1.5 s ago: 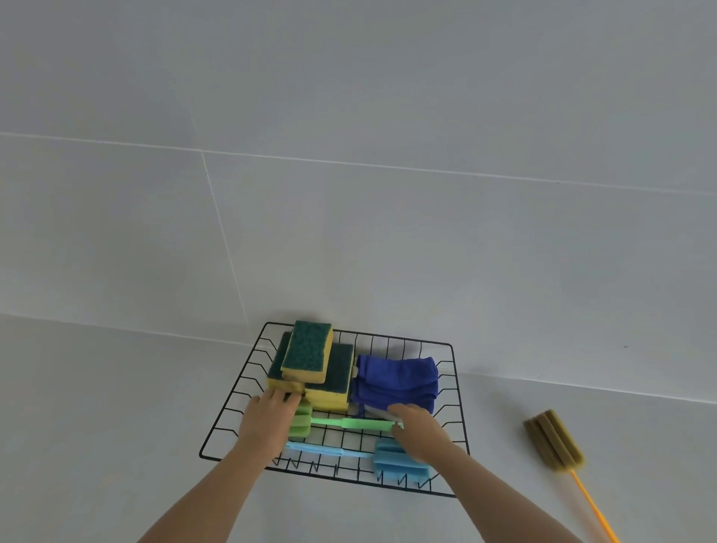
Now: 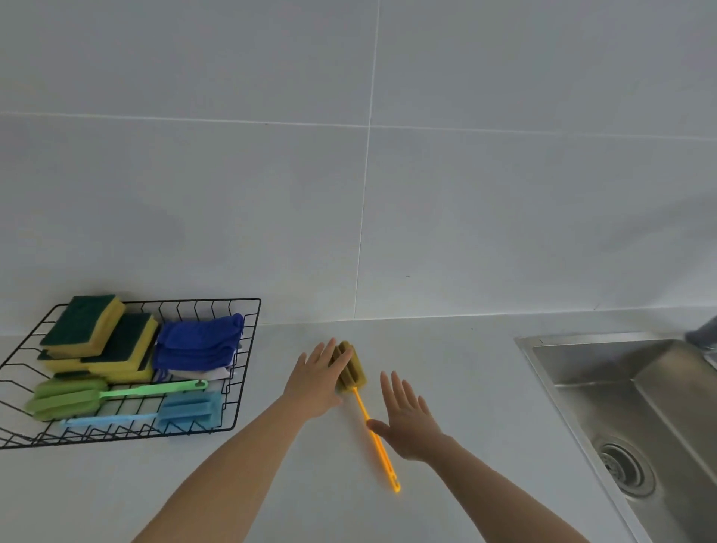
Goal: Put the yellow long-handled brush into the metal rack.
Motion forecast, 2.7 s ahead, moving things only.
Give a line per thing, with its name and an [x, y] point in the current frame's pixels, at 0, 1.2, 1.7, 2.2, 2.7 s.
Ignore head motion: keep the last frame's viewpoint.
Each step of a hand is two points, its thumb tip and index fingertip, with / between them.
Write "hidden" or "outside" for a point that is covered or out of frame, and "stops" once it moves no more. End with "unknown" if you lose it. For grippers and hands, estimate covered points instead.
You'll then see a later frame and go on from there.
yellow long-handled brush: [364, 410] [326, 341] [177, 355] [128, 398] [136, 407]
left hand: [339, 390]/[351, 342] [294, 364]/[286, 335] [134, 359]/[125, 330] [78, 411]/[66, 398] [90, 420]/[84, 392]
right hand: [367, 418]/[384, 371] [339, 343]/[339, 340] [208, 350]/[199, 346] [152, 387]/[152, 387] [156, 390]/[158, 397]

